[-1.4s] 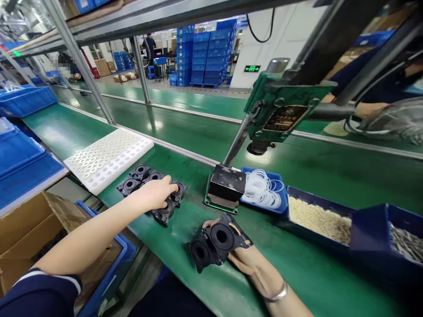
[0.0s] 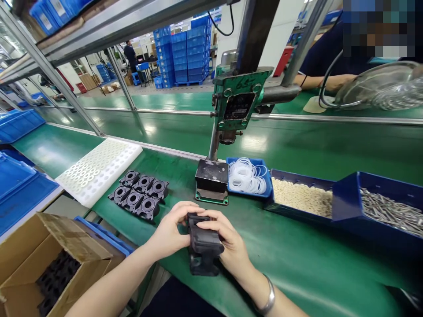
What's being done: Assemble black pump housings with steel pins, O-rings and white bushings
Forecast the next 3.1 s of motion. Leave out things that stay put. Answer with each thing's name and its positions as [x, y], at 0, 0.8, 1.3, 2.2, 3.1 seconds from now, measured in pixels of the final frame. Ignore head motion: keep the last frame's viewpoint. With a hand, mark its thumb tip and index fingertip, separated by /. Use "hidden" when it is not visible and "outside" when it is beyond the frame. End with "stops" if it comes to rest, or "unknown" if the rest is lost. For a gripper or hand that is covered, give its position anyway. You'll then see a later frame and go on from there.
black twin-cylinder pump housing: [204, 244] [171, 212] [166, 215] [160, 216] [160, 217]
left hand: [199, 234]/[202, 213] [152, 206]/[165, 189] [153, 234]/[158, 196] [119, 192]/[127, 180] [119, 189]/[129, 183]
right hand: [205, 231]/[199, 226] [198, 228]/[194, 212] [161, 232]/[163, 201] [152, 231]/[156, 202] [150, 231]/[156, 204]

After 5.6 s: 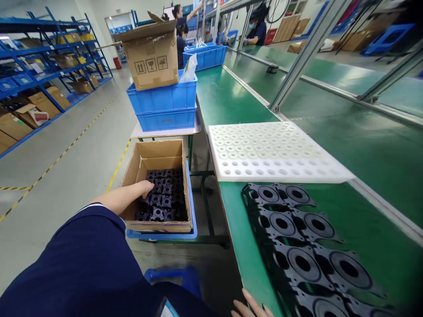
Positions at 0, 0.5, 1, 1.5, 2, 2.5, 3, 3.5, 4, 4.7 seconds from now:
black twin-cylinder pump housing: hidden [217, 246] hidden outside hidden hidden hidden outside outside outside
left hand: [160, 193]/[153, 190] [225, 263]/[209, 217] unknown

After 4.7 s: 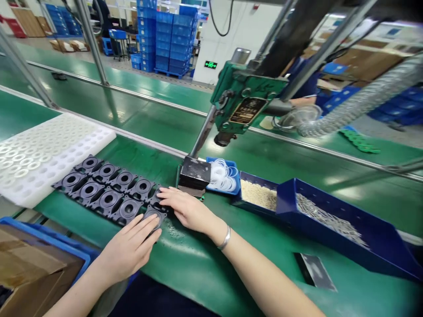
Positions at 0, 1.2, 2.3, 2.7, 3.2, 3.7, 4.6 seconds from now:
black twin-cylinder pump housing: [157, 208] [156, 221] stops
bunch of white O-rings: hidden [223, 173] [117, 219] [47, 238] [73, 205] [84, 203] [83, 200]
white O-ring: hidden hidden [117, 206] [91, 177] [93, 172] stops
left hand: [148, 245]/[161, 233] [147, 245]/[158, 235] [110, 216]/[118, 206] [57, 209]/[66, 220] [75, 193]/[83, 179] [83, 188]/[93, 177] [81, 186]/[96, 175]
right hand: [176, 209]/[160, 208] [227, 169]/[227, 166] [116, 203]/[120, 207] [87, 171]/[91, 174] [90, 166]/[92, 168] [99, 168]/[84, 170] [107, 164]/[92, 161]

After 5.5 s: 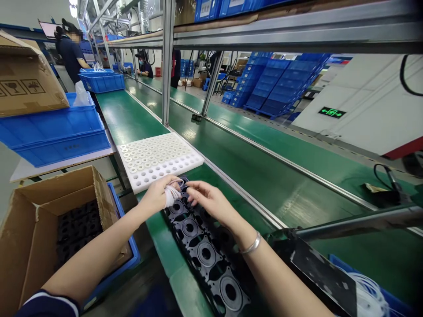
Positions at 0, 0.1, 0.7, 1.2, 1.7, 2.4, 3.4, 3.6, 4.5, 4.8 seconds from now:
bunch of white O-rings: [171, 195] [175, 202] [165, 206] [178, 224] [180, 224] [186, 216] [181, 227] [183, 235] [191, 244] [193, 245]
white O-ring: hidden [181, 196] [194, 194] [195, 192] [196, 194] hidden [197, 193] stops
white O-ring: hidden hidden hidden hidden hidden [192, 214] [209, 211] stops
left hand: [177, 186]/[180, 181] [180, 188]/[183, 187] [176, 192]/[179, 194] [189, 210]/[195, 202] [191, 210]/[197, 201] [197, 205]/[198, 198] [190, 218]/[196, 213] [191, 218]/[203, 211] [197, 231]/[214, 222] [199, 232]/[213, 222]
right hand: [188, 190]/[186, 186] [182, 197]/[182, 199] [199, 190]/[202, 197] [199, 190]/[193, 186] [208, 200]/[206, 202] [195, 217]/[196, 219] [212, 203]/[216, 213] [214, 200]/[217, 211] [225, 217]/[217, 211] [223, 223]/[222, 227]

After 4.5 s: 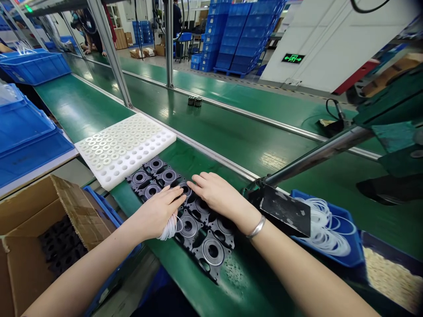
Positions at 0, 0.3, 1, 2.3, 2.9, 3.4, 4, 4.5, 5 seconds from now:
bunch of white O-rings: [171, 227] [173, 227] [172, 227] [188, 243] [195, 240] [201, 252] [204, 262] [207, 265] [204, 259]
white O-ring: hidden hidden [189, 213] [203, 203] stops
white O-ring: hidden hidden hidden hidden [202, 225] [223, 219] stops
left hand: [174, 213]/[189, 198] [176, 213]/[189, 198] [181, 219]/[189, 203] [193, 228]/[207, 214] [209, 231]/[211, 220] [209, 234]/[221, 224] [215, 250]/[232, 234] [214, 248]/[232, 232] [216, 248]/[219, 234]
right hand: [199, 190]/[192, 187] [197, 196]/[198, 201] [194, 213]/[203, 217] [222, 217]/[221, 218] [211, 240]/[216, 242] [236, 216]/[241, 227] [244, 224]/[229, 212] [251, 240]/[240, 234] [239, 281]/[227, 259]

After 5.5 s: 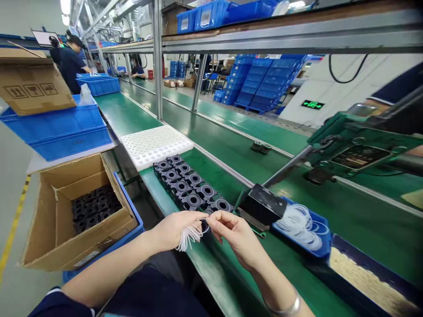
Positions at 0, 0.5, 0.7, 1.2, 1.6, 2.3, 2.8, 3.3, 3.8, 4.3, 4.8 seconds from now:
bunch of white O-rings: [188, 237] [141, 191] [146, 184] [150, 188] [151, 188] [154, 182] [159, 197] [160, 195] [161, 196] [162, 195] [167, 192]
white O-ring: [203, 225] [169, 168] [163, 167] stops
white O-ring: hidden hidden hidden hidden hidden hidden [168, 184] [171, 175] [173, 175] [171, 172] [171, 170]
left hand: [200, 230]/[208, 219] [145, 175]/[153, 177] [152, 171]/[157, 167] [158, 179]/[162, 168] [159, 180]/[164, 169] [157, 171]/[162, 166] [166, 190]/[172, 181] [167, 187]/[170, 175] [169, 190]/[174, 177] [169, 188]/[173, 176] [174, 188]/[178, 181]
right hand: [209, 221]/[211, 230] [170, 163]/[176, 169] [167, 162]/[170, 167] [168, 165]/[163, 162] [173, 168]/[175, 170] [164, 169]/[165, 172] [168, 178]/[177, 184] [175, 173]/[179, 177] [182, 175]/[175, 171] [180, 176]/[174, 177] [173, 181]/[180, 187]

